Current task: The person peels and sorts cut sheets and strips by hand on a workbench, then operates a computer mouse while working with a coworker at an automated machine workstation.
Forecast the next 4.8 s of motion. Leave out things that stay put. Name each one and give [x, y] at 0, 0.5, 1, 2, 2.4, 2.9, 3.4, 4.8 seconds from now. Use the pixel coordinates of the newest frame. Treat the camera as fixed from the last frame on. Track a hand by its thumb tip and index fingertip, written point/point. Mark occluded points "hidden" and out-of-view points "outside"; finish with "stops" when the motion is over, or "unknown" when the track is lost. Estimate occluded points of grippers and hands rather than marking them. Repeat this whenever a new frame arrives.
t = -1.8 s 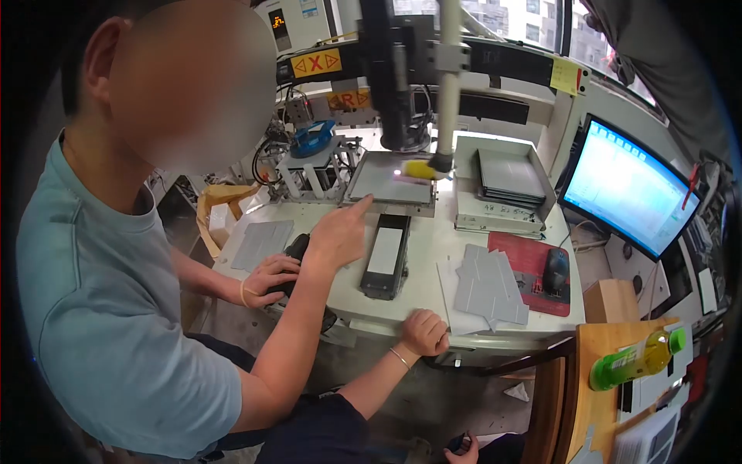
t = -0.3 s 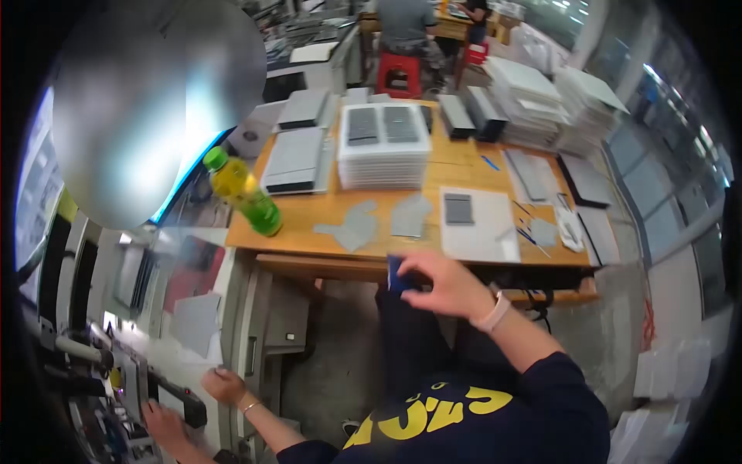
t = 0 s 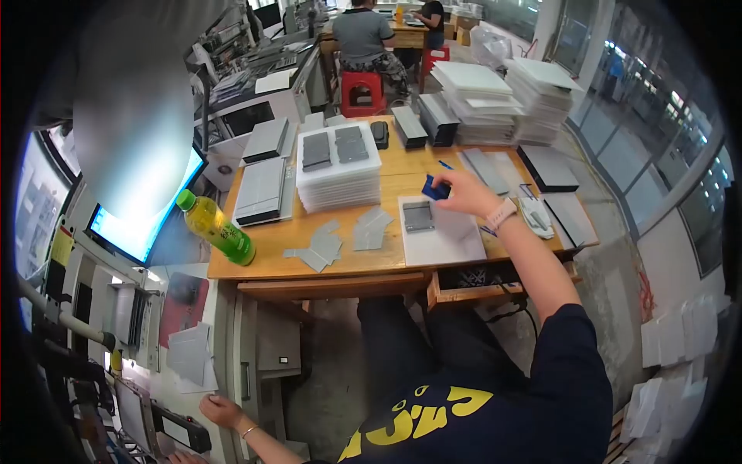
small blue block: [436, 188] [418, 175] stops
right hand: [439, 204]/[437, 186] [422, 181]/[417, 166] [349, 344]/[335, 337] [362, 348]/[360, 344] [276, 363]/[268, 359] [177, 306]/[163, 288] [185, 307]/[171, 290] [183, 294]/[183, 289]

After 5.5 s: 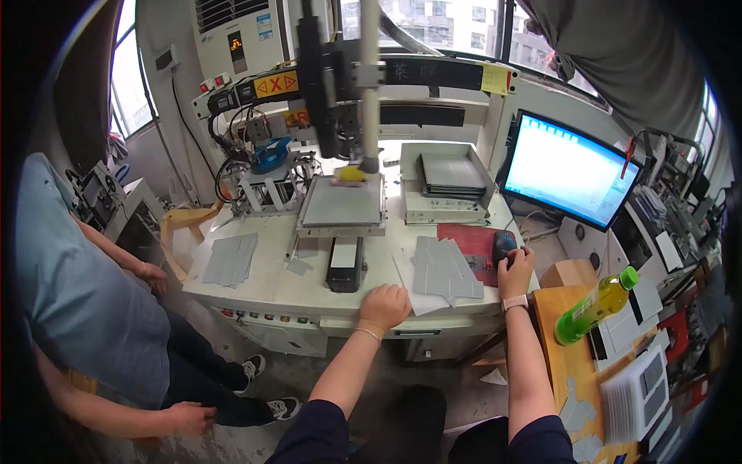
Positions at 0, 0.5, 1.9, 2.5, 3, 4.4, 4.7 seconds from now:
right hand: [506, 260]/[512, 256] [506, 259]/[513, 253] [506, 260]/[513, 254] [506, 260]/[513, 253] [506, 259]/[512, 253] [491, 252]/[503, 235] [491, 251]/[501, 234]

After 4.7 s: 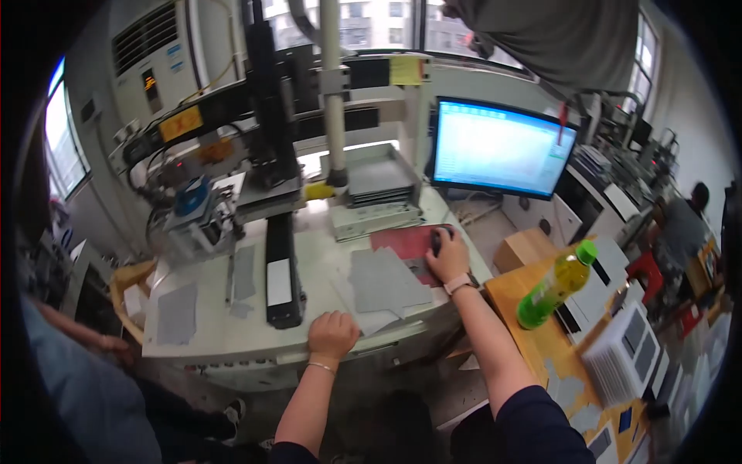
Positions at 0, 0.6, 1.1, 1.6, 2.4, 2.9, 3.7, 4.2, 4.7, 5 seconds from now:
black computer mouse: [442, 240] [441, 241] [440, 239] [440, 239] [440, 238] [440, 239] [440, 240] [440, 240] [441, 240] [431, 251]
right hand: [431, 250]/[438, 230] [431, 249]/[439, 230] [431, 249]/[440, 231] [431, 249]/[440, 230] [431, 249]/[440, 230] [432, 249]/[440, 230] [431, 250]/[440, 230] [431, 250]/[440, 230] [436, 240]/[447, 223] [437, 268]/[447, 247]

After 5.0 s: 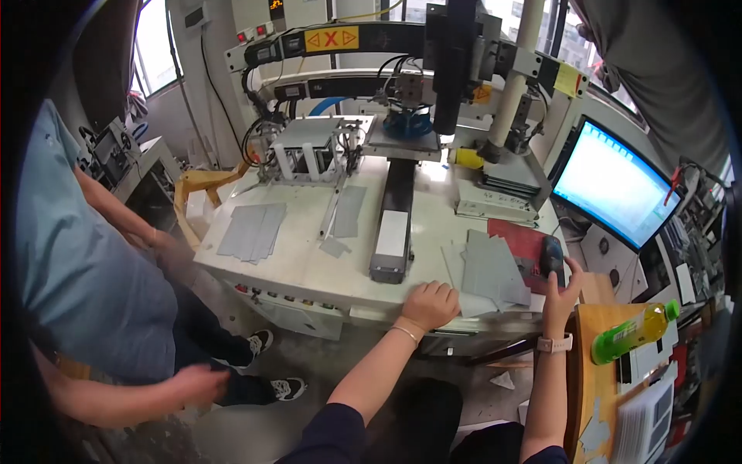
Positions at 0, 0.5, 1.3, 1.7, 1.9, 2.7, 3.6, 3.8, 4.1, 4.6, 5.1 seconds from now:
right hand: [552, 275]/[566, 259] [542, 264]/[563, 246] [540, 255]/[553, 241] [540, 255]/[553, 242] [540, 254]/[555, 241] [541, 254]/[556, 237] unknown

